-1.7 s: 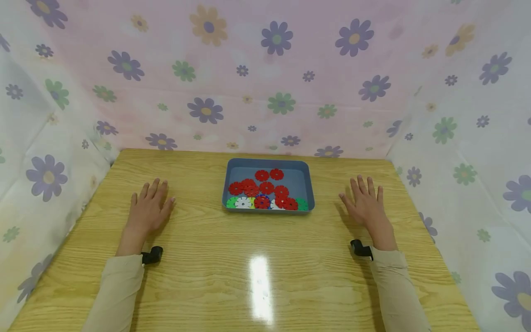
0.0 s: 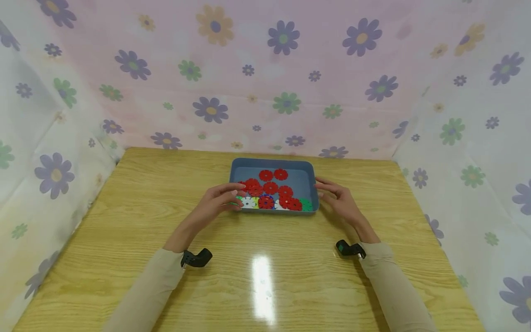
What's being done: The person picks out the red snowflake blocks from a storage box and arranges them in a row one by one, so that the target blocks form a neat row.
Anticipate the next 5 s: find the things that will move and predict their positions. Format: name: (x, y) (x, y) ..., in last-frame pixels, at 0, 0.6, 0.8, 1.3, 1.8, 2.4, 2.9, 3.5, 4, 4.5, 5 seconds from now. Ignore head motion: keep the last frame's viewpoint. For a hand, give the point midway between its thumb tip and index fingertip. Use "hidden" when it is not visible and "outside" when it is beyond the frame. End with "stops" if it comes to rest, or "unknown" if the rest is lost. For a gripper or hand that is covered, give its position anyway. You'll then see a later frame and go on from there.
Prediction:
red snowflake block: (266, 203) (266, 203) (266, 203) (266, 203) (266, 203) (266, 203) (268, 203) (268, 203) (268, 195) (249, 184) (210, 206)
left hand: (245, 191) (258, 186) (263, 184) (274, 185) (276, 187) (276, 195) (278, 199) (277, 197) (274, 189) (250, 179) (215, 201)

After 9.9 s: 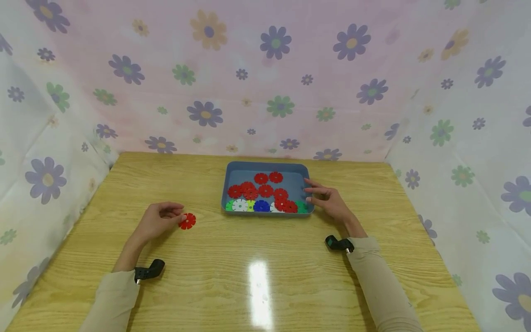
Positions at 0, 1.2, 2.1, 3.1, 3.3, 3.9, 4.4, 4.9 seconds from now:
left hand: (188, 214) (236, 200) (265, 197) (288, 197) (288, 199) (289, 203) (291, 206) (288, 201)

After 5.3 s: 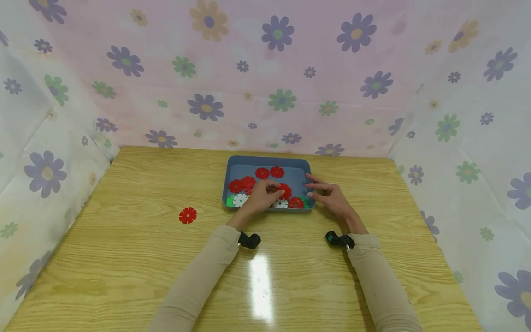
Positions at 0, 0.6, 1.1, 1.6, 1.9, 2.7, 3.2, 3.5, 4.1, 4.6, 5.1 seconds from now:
red snowflake block: (284, 192) (284, 204) (265, 236) (227, 235) (213, 229) (206, 217) stops
left hand: (289, 191) (289, 202) (268, 234) (231, 235) (216, 228) (208, 213) (209, 209) stops

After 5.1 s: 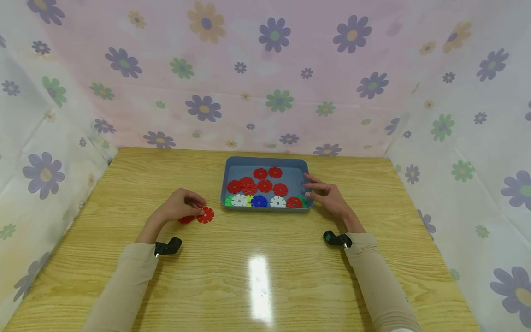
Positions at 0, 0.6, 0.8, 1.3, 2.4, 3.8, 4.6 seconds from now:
left hand: (209, 210) (228, 201) (247, 200) (283, 198) (294, 199) (301, 198) (303, 200)

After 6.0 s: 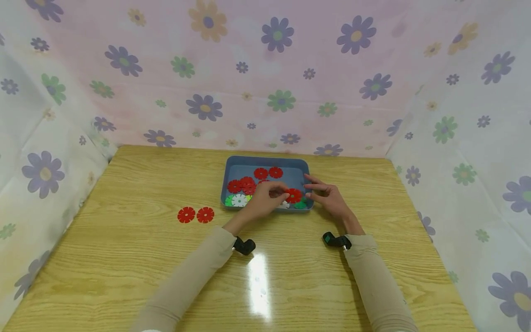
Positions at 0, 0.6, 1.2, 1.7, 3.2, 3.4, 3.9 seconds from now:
red snowflake block: (293, 196) (250, 229) (227, 225) (224, 220) stops
left hand: (295, 194) (251, 229) (229, 230) stops

